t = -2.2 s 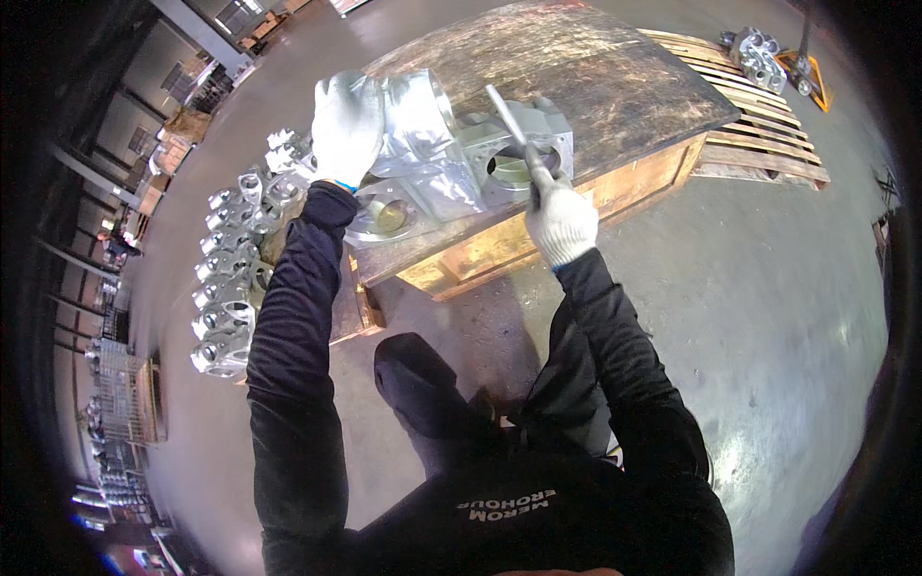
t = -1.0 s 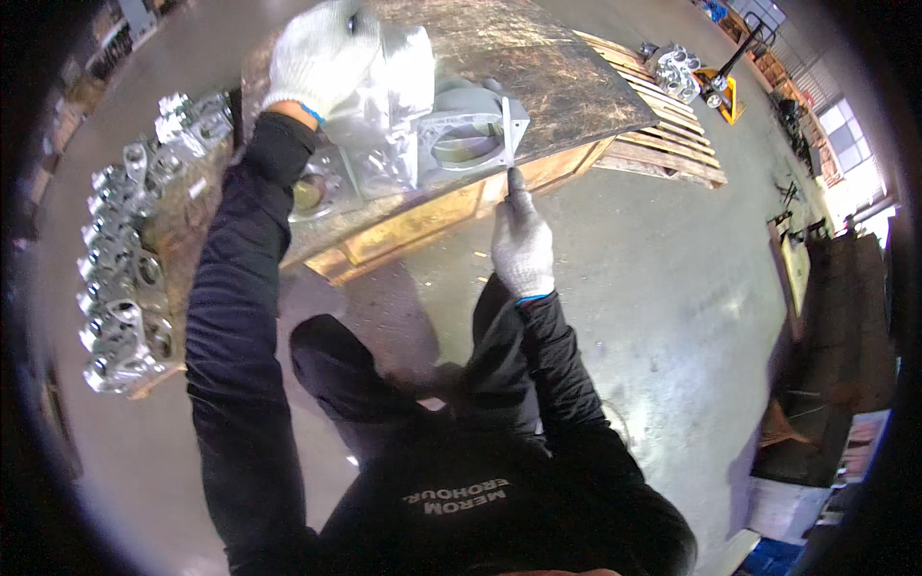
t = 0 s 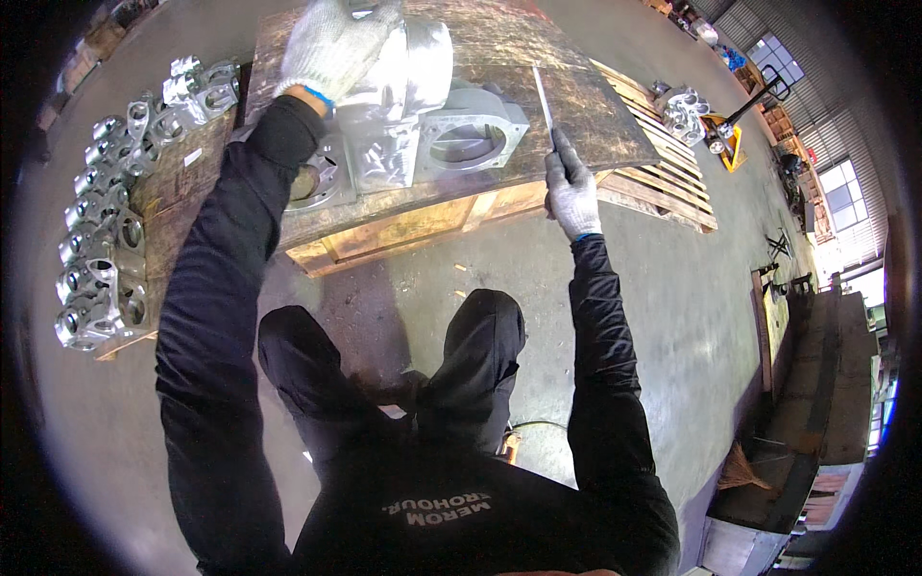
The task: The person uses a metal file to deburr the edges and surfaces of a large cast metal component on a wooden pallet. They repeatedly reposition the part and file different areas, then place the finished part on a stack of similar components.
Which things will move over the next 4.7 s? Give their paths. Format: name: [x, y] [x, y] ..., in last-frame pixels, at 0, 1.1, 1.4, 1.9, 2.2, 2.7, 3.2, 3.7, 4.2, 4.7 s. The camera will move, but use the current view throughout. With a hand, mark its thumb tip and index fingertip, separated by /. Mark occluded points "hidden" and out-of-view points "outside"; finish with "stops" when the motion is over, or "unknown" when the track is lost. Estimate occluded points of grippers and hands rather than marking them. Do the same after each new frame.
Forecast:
large silver metal casting: [386, 108] [357, 117] [356, 110] [360, 111] [356, 111] [353, 112] [356, 112] [357, 108] [357, 111] [349, 147]
metal hand file: [549, 118] [513, 138] [509, 153] [509, 144] [516, 160] [506, 123] [510, 135] [495, 105] [501, 105] [519, 121]
left hand: [356, 37]/[351, 25] [342, 7]/[330, 9] [337, 9]/[329, 12] [329, 14]/[327, 15] [327, 11]/[326, 11] [313, 15]/[323, 11] [316, 17]/[316, 14] [313, 19]/[311, 16] [335, 32]/[321, 18] [317, 166]/[306, 130]
right hand: [549, 154]/[554, 137] [501, 195]/[522, 158] [504, 204]/[521, 168] [523, 178]/[520, 148] [526, 191]/[522, 164] [527, 169]/[517, 145] [517, 161]/[513, 133] [504, 150]/[503, 128] [522, 129]/[511, 115] [538, 150]/[529, 151]

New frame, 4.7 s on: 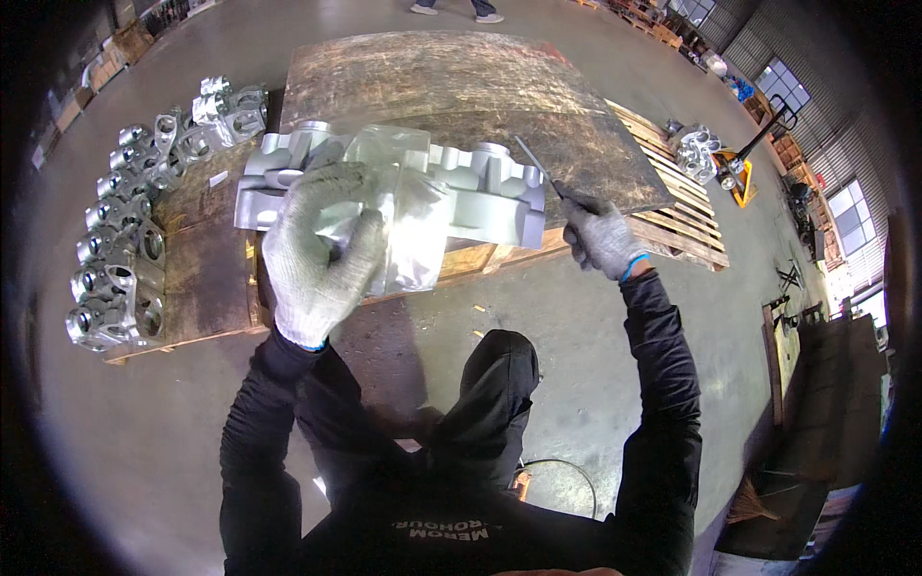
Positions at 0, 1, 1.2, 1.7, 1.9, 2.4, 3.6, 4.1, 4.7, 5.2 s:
large silver metal casting: [396, 199] [379, 214] [380, 219] [384, 217] [379, 221] [395, 187] [390, 162] [385, 152] stops
metal hand file: [545, 173] [503, 176] [490, 166] [454, 146] [449, 156] [462, 156] [435, 151] [432, 196] [432, 190] [441, 148]
left hand: [365, 214]/[356, 179] [382, 233]/[364, 200] [376, 252]/[364, 222] [377, 239]/[363, 212] [377, 244]/[362, 215] [380, 111]/[366, 99] [370, 54]/[366, 52] [357, 64]/[353, 58] [372, 56]/[368, 57] [374, 55]/[368, 56]
right hand: [562, 201]/[553, 202] [525, 204]/[520, 207] [511, 199]/[508, 190] [478, 183]/[468, 180] [469, 186]/[466, 183] [474, 182]/[470, 164] [413, 199]/[423, 173] [445, 200]/[418, 203] [445, 196]/[418, 190] [443, 181]/[421, 177]

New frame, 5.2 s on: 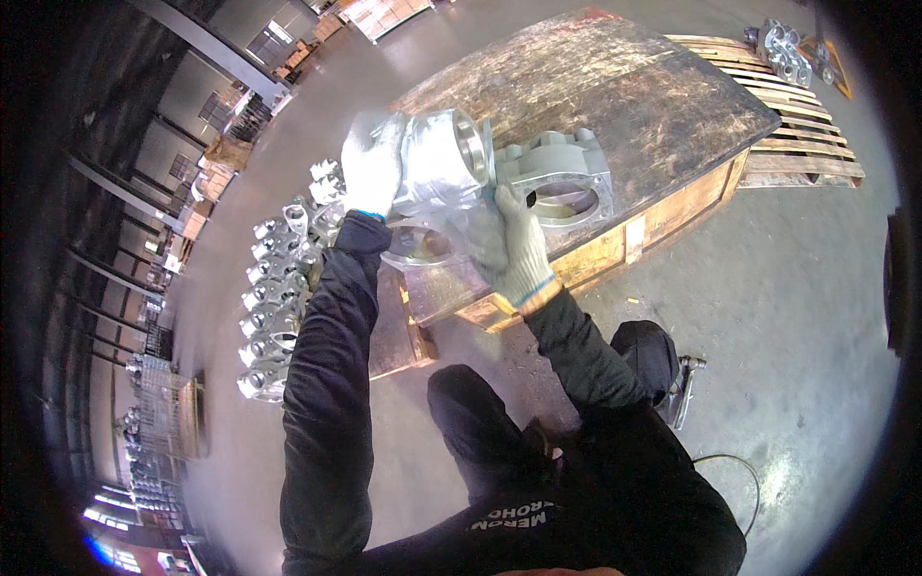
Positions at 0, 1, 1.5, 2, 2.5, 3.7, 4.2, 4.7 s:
right hand: [505, 198]/[484, 203] [466, 242]/[480, 210] [485, 197]/[469, 194] [479, 202]/[459, 209] [491, 202]/[474, 196] [504, 200]/[492, 216] [501, 192]/[484, 190] [511, 203]/[502, 187]

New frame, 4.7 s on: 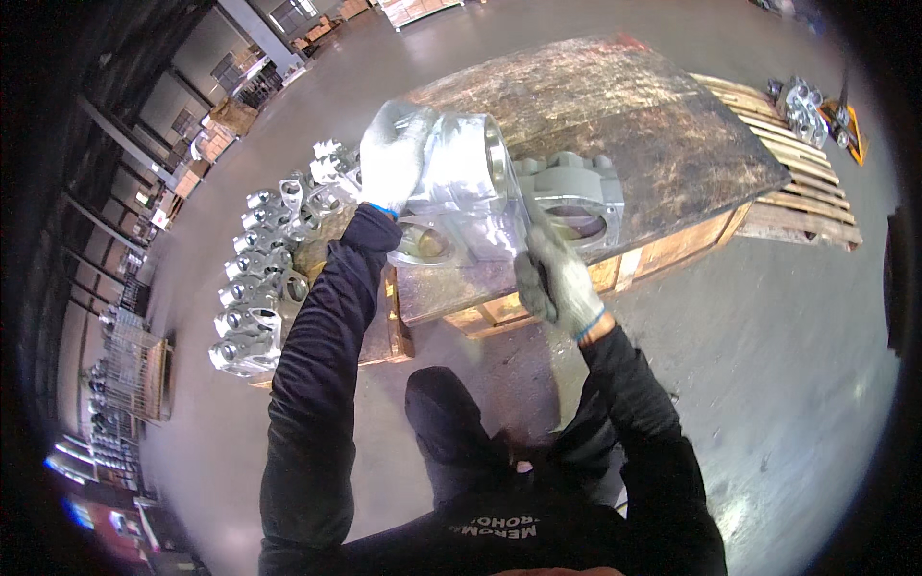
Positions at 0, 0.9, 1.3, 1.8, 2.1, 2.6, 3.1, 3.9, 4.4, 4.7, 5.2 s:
metal hand file: [519, 194] [497, 118] [511, 127] [472, 100] [493, 117] [504, 133] [489, 137] [500, 191] [518, 171] [510, 175] [518, 171]
left hand: [431, 113]/[422, 111] [439, 116]/[424, 110] [439, 111]/[427, 109] [416, 96]/[416, 95] [419, 96]/[420, 95] [428, 96]/[428, 97] [433, 101]/[425, 103] [502, 131]/[487, 109] [548, 111]/[529, 101] [447, 112]/[440, 103] [444, 120]/[440, 101]
right hand: [523, 219]/[514, 200] [536, 169]/[525, 141] [526, 161]/[517, 127] [530, 174]/[515, 128] [533, 193]/[517, 143] [521, 224]/[519, 171] [482, 210]/[503, 157] [477, 228]/[507, 193] [490, 216]/[502, 192] [507, 200]/[489, 194] [522, 196]/[512, 179]

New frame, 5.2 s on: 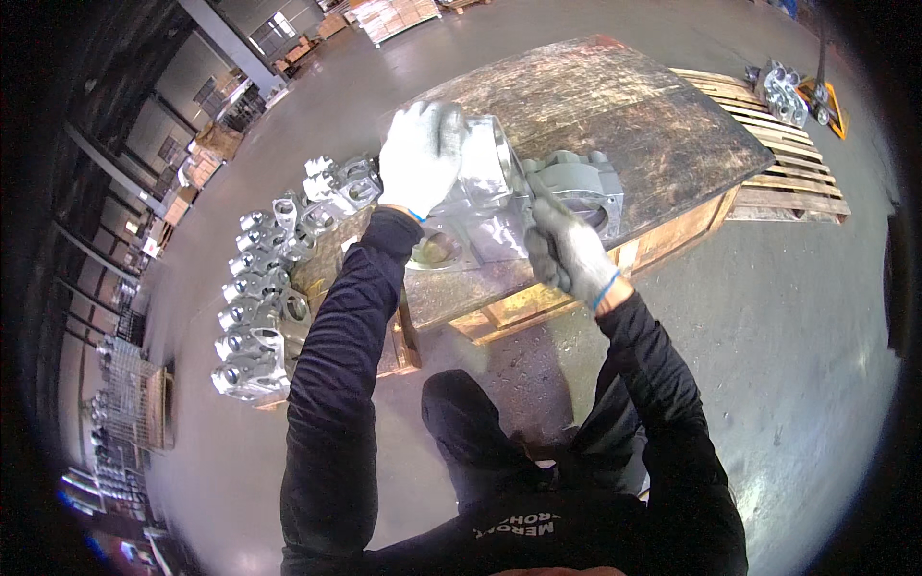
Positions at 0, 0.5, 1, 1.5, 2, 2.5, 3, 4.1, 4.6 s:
large silver metal casting: [478, 196] [479, 193] [472, 199] [476, 198] [488, 192] [505, 190] [475, 197] [477, 260] [468, 265]
metal hand file: [521, 170] [485, 104] [510, 139] [501, 134] [513, 159] [542, 145] [573, 130] [432, 286] [421, 331]
left hand: [450, 124]/[445, 106] [442, 113]/[430, 86] [452, 112]/[429, 87] [473, 136]/[456, 104] [495, 129]/[476, 112] [555, 123]/[529, 117] [409, 163]/[410, 158] [491, 371]/[494, 359] [492, 368]/[492, 354]
right hand: [528, 193]/[515, 179] [529, 161]/[509, 126] [540, 191]/[521, 145] [507, 218]/[519, 170] [490, 234]/[510, 196] [496, 226]/[501, 207] [558, 184]/[558, 175] [445, 257]/[466, 241] [442, 301]/[446, 299]

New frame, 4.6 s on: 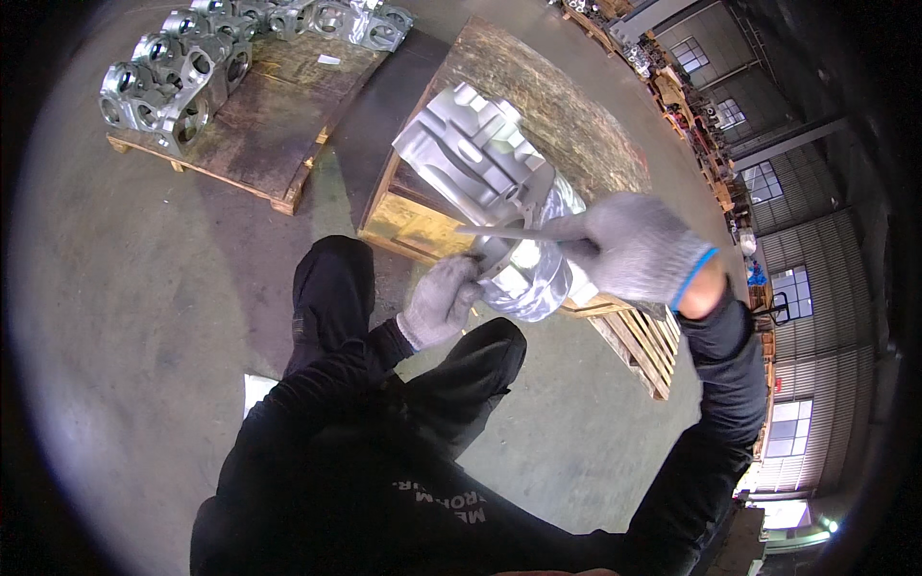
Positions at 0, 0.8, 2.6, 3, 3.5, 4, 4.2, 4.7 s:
large silver metal casting: [507, 202] [506, 206] [513, 200] [513, 198] [512, 197] [515, 195] [519, 194] [534, 185]
metal hand file: [519, 233] [544, 223] [549, 222] [552, 214] [523, 190] [563, 193] [541, 174] [585, 153]
left hand: [481, 289]/[476, 276] [478, 281]/[473, 265] [498, 258]/[501, 233] [500, 250]/[504, 233] [508, 233]/[508, 221] [520, 218]/[517, 213] [529, 207]/[522, 206] [555, 173]/[547, 174]
right hand: [585, 244]/[566, 236] [585, 240]/[562, 222] [586, 238]/[573, 218] [596, 238]/[578, 213] [603, 230]/[585, 204] [607, 229]/[589, 201] [606, 220]/[585, 190] [624, 184]/[613, 159]

